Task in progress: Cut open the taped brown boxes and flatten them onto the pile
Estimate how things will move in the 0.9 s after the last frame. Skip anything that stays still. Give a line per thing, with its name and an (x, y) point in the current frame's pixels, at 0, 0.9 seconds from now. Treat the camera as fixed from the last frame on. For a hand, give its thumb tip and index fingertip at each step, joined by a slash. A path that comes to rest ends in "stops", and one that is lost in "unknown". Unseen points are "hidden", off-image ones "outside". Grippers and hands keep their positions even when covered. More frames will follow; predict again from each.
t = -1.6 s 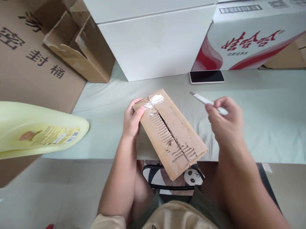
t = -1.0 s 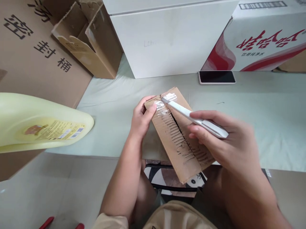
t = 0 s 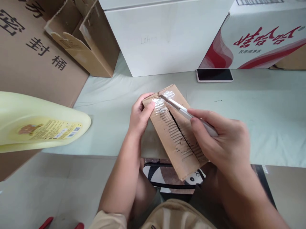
white utility knife: (188, 115) (187, 124)
right hand: (193, 119)/(185, 117) (191, 128)/(185, 125)

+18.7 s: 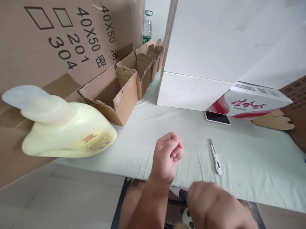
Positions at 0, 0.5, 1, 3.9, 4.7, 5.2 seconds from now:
small brown box with clear tape: (112, 95) (112, 95) (124, 98) (187, 162) (215, 146) (211, 148)
left hand: (180, 139)/(177, 151) (100, 130)/(108, 146) (96, 151)/(102, 166) (165, 125)/(171, 123) (204, 134)/(198, 128) (194, 133)/(197, 126)

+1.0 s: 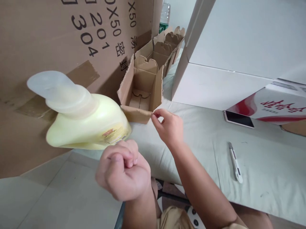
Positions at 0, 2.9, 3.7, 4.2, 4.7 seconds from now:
small brown box with clear tape: (141, 90) (210, 166) (243, 151) (238, 153) (225, 148)
left hand: (124, 150)/(131, 167) (191, 123)/(199, 122) (239, 138)/(228, 130) (221, 135)/(224, 127) (202, 131)/(208, 126)

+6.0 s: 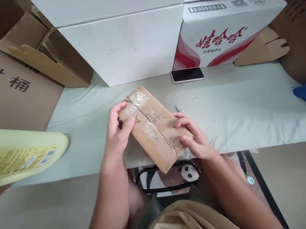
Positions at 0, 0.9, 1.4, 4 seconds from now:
white utility knife: (180, 111) (185, 117) (189, 110) (185, 143)
small brown box with clear tape: (154, 129) (163, 134) (168, 137) hidden
left hand: (133, 117)/(124, 105) (141, 122)/(136, 112) (140, 124)/(140, 116) unknown
right hand: (179, 137)/(174, 129) (189, 122)/(188, 114) (191, 117)/(187, 114) (179, 147)/(170, 145)

